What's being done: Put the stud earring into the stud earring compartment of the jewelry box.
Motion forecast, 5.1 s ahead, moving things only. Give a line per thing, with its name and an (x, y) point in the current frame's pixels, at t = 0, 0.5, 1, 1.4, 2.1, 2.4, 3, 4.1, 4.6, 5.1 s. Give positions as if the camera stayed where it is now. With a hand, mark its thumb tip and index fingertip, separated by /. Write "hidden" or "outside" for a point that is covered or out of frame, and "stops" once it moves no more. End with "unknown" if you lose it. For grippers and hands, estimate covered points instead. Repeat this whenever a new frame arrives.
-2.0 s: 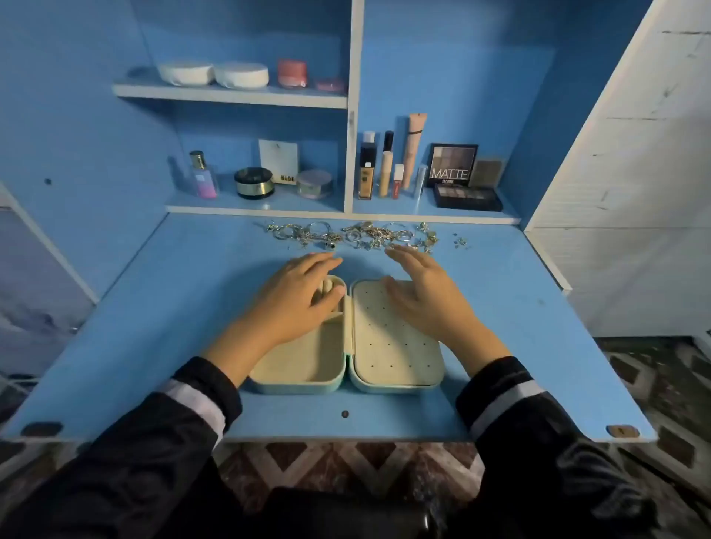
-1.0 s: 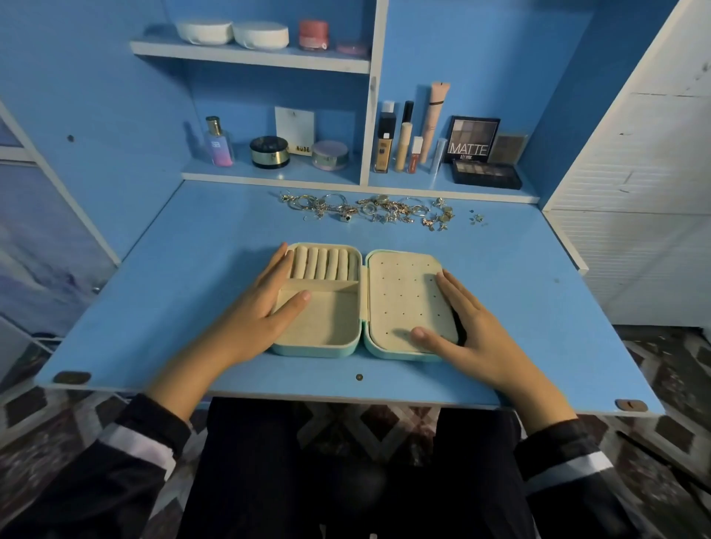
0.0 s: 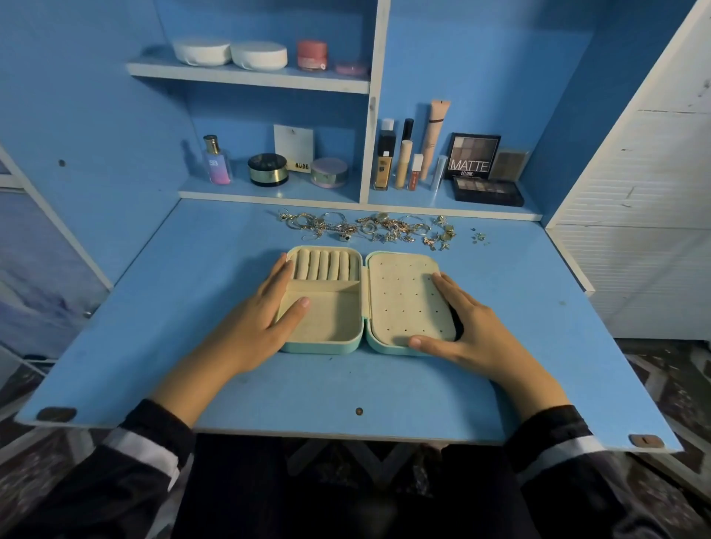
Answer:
left hand: (308, 297)/(293, 256) (338, 285)/(336, 248) (414, 263)/(424, 238) (450, 229)/(458, 217) (447, 231)/(454, 228) (444, 232)/(450, 230) (442, 232)/(446, 233) (451, 223)/(454, 220) (452, 225)/(450, 220) (453, 229)/(451, 222)
right hand: (410, 342)/(434, 272) (432, 303)/(435, 272) (481, 259)/(481, 247) (494, 236)/(494, 227) (495, 235)/(491, 233) (492, 238)/(487, 235) stops

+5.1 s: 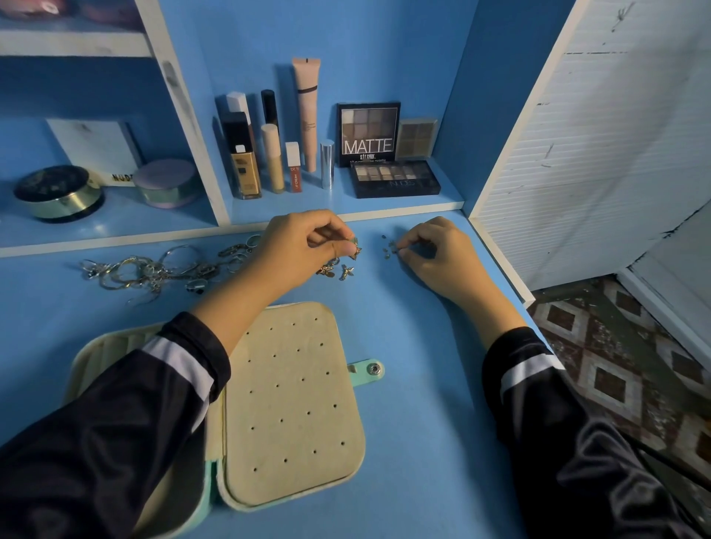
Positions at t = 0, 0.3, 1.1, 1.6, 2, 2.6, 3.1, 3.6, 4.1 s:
mint green jewelry box: (217, 415) (217, 415) (217, 415) (217, 415) (217, 415) (217, 416) (200, 426) stops
green stone stud earring: (354, 242) (354, 243) (353, 243) (326, 261) (288, 309) (283, 319) (275, 302) (267, 289) (241, 291)
tiny earring back: hidden hidden (405, 236) (388, 252) (346, 293) (326, 294) (301, 279) (295, 281) (290, 269)
left hand: (353, 249)/(349, 240) (354, 247)/(348, 238) (357, 251)/(345, 243) (330, 261)/(323, 252) (286, 309)/(288, 302) (283, 314)/(288, 306) (276, 301)/(276, 289) (267, 286)/(267, 264) (239, 291)/(243, 247)
right hand: (405, 250)/(400, 247) (406, 254)/(400, 252) (410, 240)/(408, 242) (390, 256)/(395, 252) (349, 295)/(348, 298) (333, 304)/(330, 302) (310, 289)/(307, 278) (304, 293)/(298, 280) (293, 274)/(294, 268)

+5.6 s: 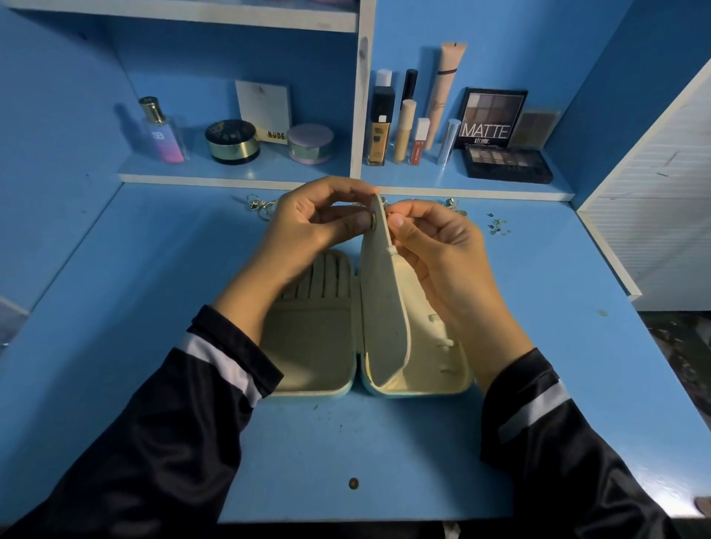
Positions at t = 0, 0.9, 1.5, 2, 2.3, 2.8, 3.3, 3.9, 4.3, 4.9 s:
green stone stud earring: (372, 221) (373, 221) (372, 219) (372, 221) (372, 221) (373, 222) (383, 222) (428, 245) (428, 255) (428, 269)
left hand: (369, 217)/(372, 190) (370, 216)/(372, 190) (369, 216)/(370, 191) (369, 219)/(371, 192) (369, 217)/(371, 191) (371, 221)/(370, 193) (382, 219)/(386, 192) (425, 246)/(438, 218) (427, 260)/(436, 247) (445, 221)/(452, 217)
right hand: (393, 221)/(386, 213) (390, 218)/(383, 216) (388, 220)/(386, 213) (385, 220)/(381, 211) (387, 220)/(384, 212) (383, 221)/(381, 209) (409, 221)/(402, 201) (450, 258)/(441, 229) (448, 287)/(441, 260) (496, 244)/(491, 236)

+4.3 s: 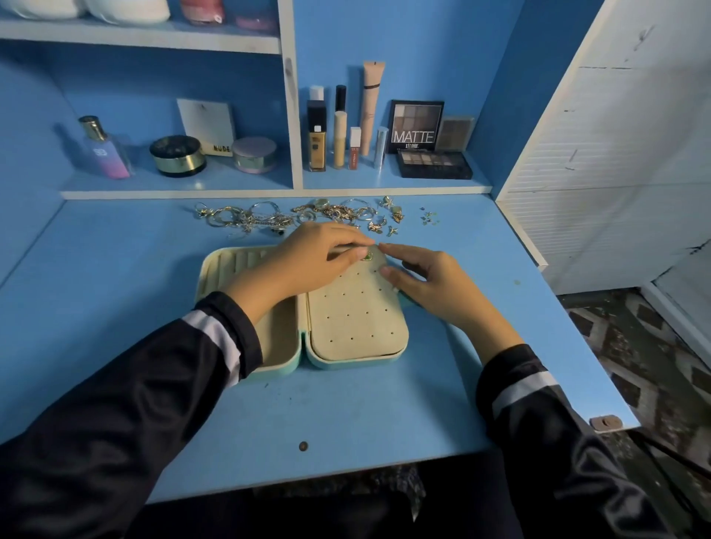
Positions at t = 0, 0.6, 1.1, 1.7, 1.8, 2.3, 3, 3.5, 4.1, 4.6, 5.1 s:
green stone stud earring: hidden hidden hidden hidden hidden (393, 199) (406, 198) (389, 208) (370, 236) (372, 250) (355, 241)
tiny earring back: hidden hidden hidden hidden hidden hidden (433, 213) (428, 214) (401, 251) (390, 265) (386, 239)
left hand: (364, 248)/(372, 236) (379, 213)/(386, 211) (399, 205)/(403, 199) (398, 205)/(400, 206) (400, 203)/(399, 204) (404, 200)/(403, 200) (402, 198)/(408, 192) (382, 206)/(391, 203) (368, 232)/(372, 231) (369, 253)/(371, 249) (350, 247)/(360, 233)
right hand: (383, 269)/(377, 247) (425, 231)/(421, 225) (443, 219)/(439, 214) (440, 223)/(434, 219) (439, 223)/(434, 219) (434, 224)/(430, 221) (439, 214)/(436, 214) (428, 219)/(434, 213) (404, 252)/(404, 247) (396, 270)/(392, 269) (388, 244)/(388, 240)

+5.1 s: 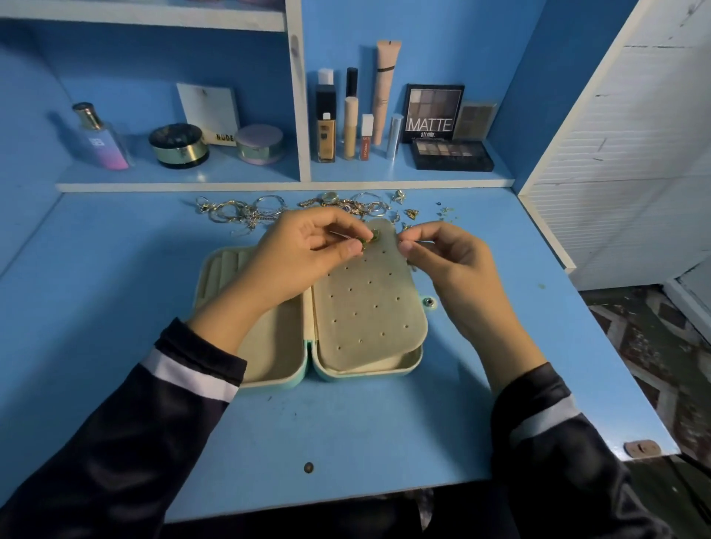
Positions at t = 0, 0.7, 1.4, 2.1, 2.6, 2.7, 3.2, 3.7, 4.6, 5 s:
green stone stud earring: (366, 242) (366, 248) (370, 246) (370, 237) (349, 226) (344, 225) (313, 218) stops
tiny earring back: (399, 240) (393, 232) (394, 233) (391, 234) (375, 231) (374, 223) (340, 205) (327, 220) stops
left hand: (359, 248)/(371, 234) (362, 253)/(369, 238) (363, 251)/(371, 238) (362, 236)/(371, 221) (340, 224)/(355, 195) (334, 222)/(347, 195) (306, 220)/(313, 186) (307, 217)/(312, 183) stops
right hand: (401, 245)/(401, 241) (397, 239)/(396, 233) (399, 240)/(397, 234) (398, 241)/(394, 233) (380, 240)/(377, 231) (378, 232)/(376, 224) (343, 215)/(345, 204) (334, 223)/(327, 219) (328, 229)/(327, 220) (326, 228)/(322, 221)

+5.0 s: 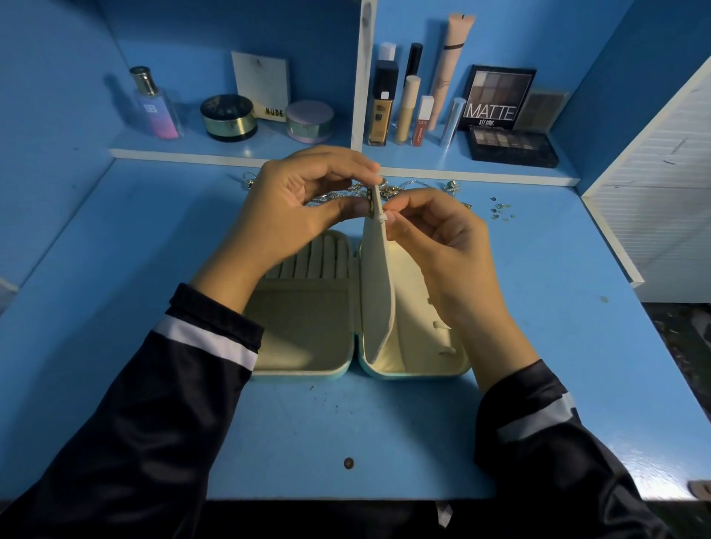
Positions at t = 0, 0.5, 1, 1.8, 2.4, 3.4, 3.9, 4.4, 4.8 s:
green stone stud earring: (370, 206) (370, 206) (368, 207) (389, 208) (436, 248) (429, 268) stops
gold amber stud earring: (464, 207) (464, 207) (464, 207) (464, 207) (464, 207) (464, 207) (465, 208) (465, 208) (477, 198)
left hand: (368, 203)/(375, 165) (368, 203)/(375, 165) (367, 204)/(373, 164) (386, 210)/(403, 170) (434, 240)/(458, 230) (467, 198)/(469, 196) (467, 200)/(470, 202) (467, 200)/(468, 202) (468, 187)/(472, 188)
right hand: (386, 218)/(384, 210) (381, 219)/(381, 211) (379, 215)/(378, 211) (412, 307)/(415, 225) (480, 350)/(470, 280) (520, 230)/(516, 228) (520, 210)/(514, 208) (515, 196)/(509, 194) (501, 197)/(494, 199)

